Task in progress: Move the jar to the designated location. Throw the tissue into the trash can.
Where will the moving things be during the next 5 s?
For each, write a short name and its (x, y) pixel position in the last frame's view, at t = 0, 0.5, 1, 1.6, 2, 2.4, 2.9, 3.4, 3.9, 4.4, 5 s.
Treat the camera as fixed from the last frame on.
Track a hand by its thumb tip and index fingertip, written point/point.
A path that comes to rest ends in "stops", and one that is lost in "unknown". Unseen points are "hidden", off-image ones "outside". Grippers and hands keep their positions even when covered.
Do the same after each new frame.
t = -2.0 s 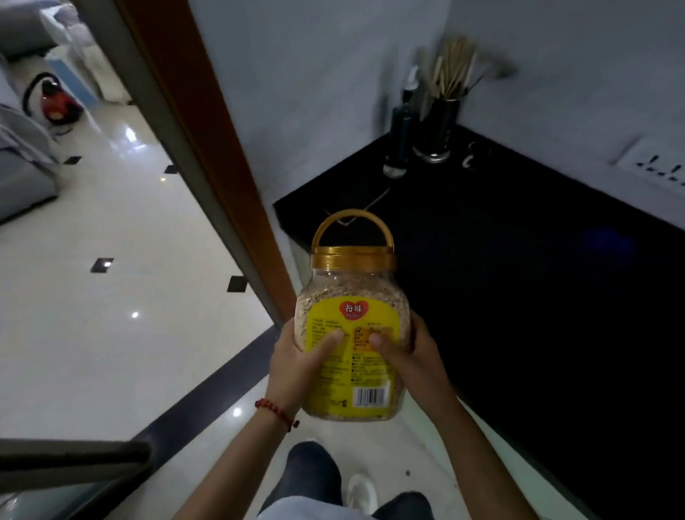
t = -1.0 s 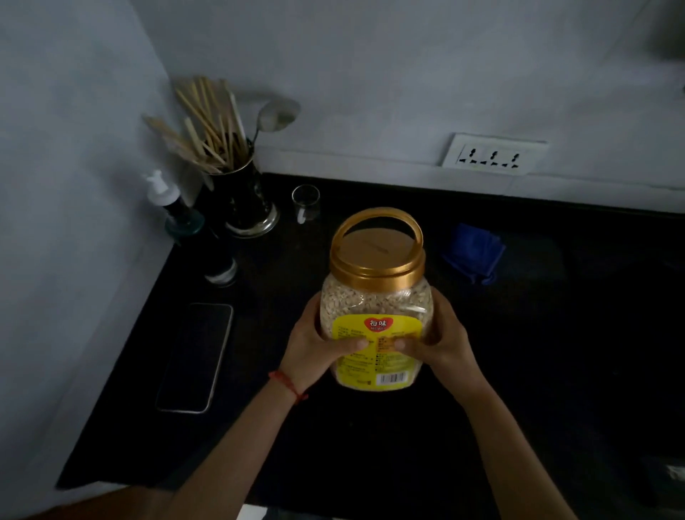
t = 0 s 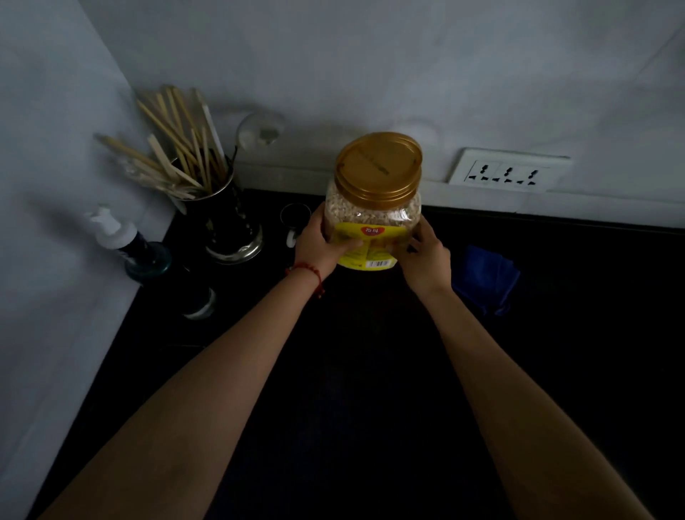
left hand: (362, 243)/(335, 206) (349, 311)/(338, 291) outside/(440, 492) outside outside outside outside outside outside outside outside
right hand: (388, 244)/(405, 214) (453, 323)/(463, 309) outside outside outside outside outside outside outside outside outside

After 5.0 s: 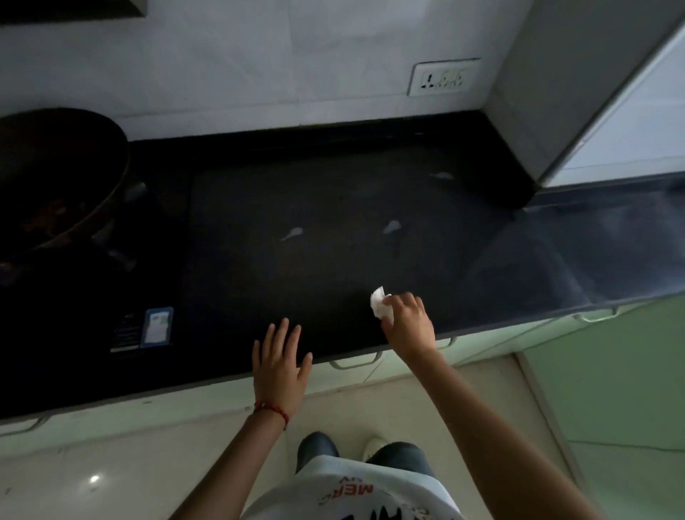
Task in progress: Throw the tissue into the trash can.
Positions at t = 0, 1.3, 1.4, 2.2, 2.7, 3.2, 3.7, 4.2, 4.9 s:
crumpled white tissue: (381, 305) outside outside outside hidden hidden outside outside hidden
left hand: (310, 353)/(300, 336) outside outside outside outside outside outside outside outside
right hand: (387, 311)/(388, 294) outside outside outside unknown

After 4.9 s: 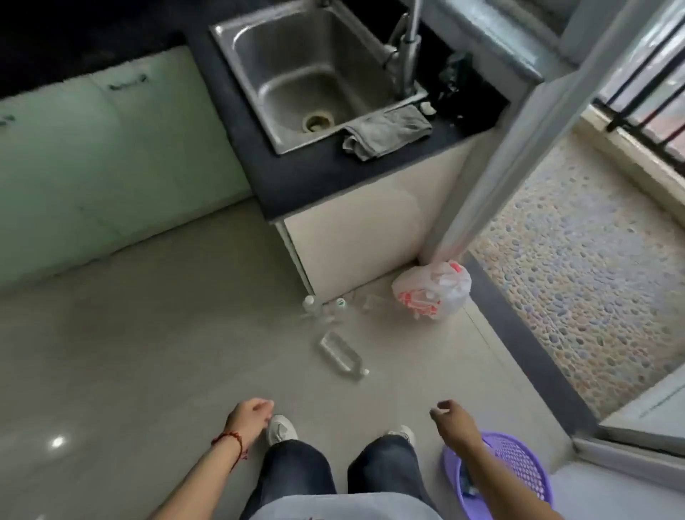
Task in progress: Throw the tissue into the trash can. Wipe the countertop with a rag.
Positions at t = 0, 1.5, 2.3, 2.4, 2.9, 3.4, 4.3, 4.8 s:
left hand: (271, 406)/(274, 416) outside outside outside outside outside outside outside
right hand: (431, 410)/(438, 408) outside/(12, 332) outside outside outside outside outside outside

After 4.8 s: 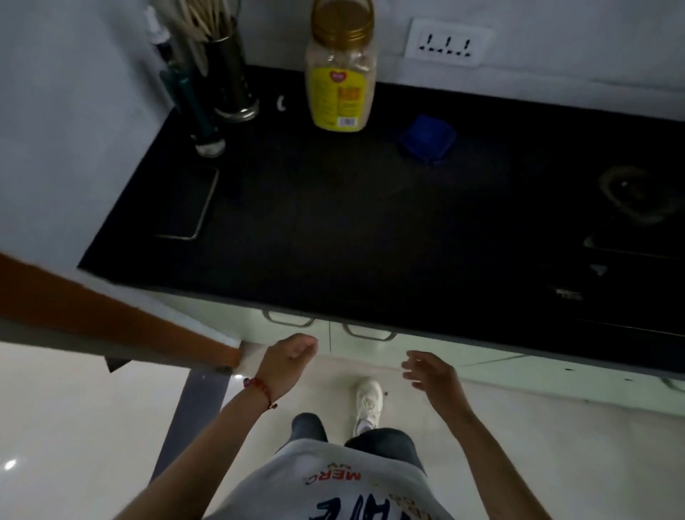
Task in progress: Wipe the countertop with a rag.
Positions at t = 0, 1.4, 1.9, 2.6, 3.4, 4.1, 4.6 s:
blue rag: (429, 139) (428, 142) (489, 243) outside outside outside outside
left hand: (317, 346)/(321, 347) (357, 232)/(345, 228) (379, 251)/(377, 239) outside/(552, 519) outside outside outside
right hand: (410, 362)/(403, 357) (434, 146)/(453, 138) (493, 251)/(509, 244) outside outside outside outside

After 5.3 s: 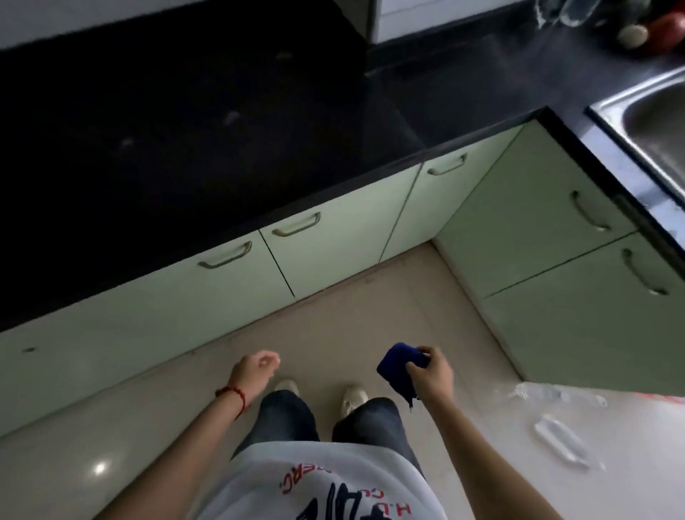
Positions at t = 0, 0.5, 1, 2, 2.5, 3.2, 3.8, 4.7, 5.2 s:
blue rag: (400, 369) (317, 283) (258, 169) (222, 109) (142, 130) (130, 123) (227, 107) (289, 45) (254, 69)
left hand: (276, 358)/(282, 362) (225, 318)/(228, 315) (189, 204)/(178, 190) (180, 187)/(165, 176) (100, 198)/(84, 194) (104, 200)/(86, 195) (174, 131)/(168, 123) (229, 95)/(221, 82) (220, 104)/(208, 92)
right hand: (410, 366)/(415, 350) (325, 276)/(323, 259) (264, 156)/(267, 142) (194, 117)/(195, 91) (103, 136)/(105, 110) (100, 129)/(103, 105) (212, 113)/(217, 99) (277, 47)/(285, 28) (239, 73)/(240, 55)

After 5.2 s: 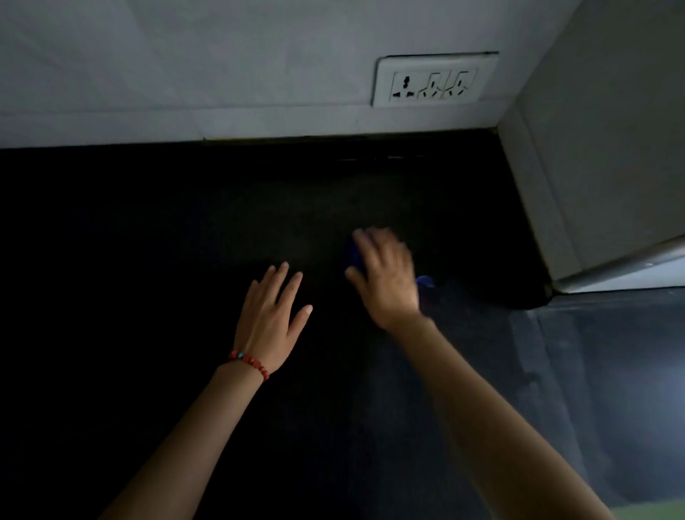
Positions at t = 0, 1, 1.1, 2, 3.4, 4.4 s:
blue rag: (370, 261) (254, 377) (216, 409) outside outside outside
left hand: (308, 305)/(299, 272) outside/(118, 493) outside outside outside outside
right hand: (348, 266)/(358, 231) (245, 396)/(248, 338) (208, 430)/(206, 369) outside outside outside

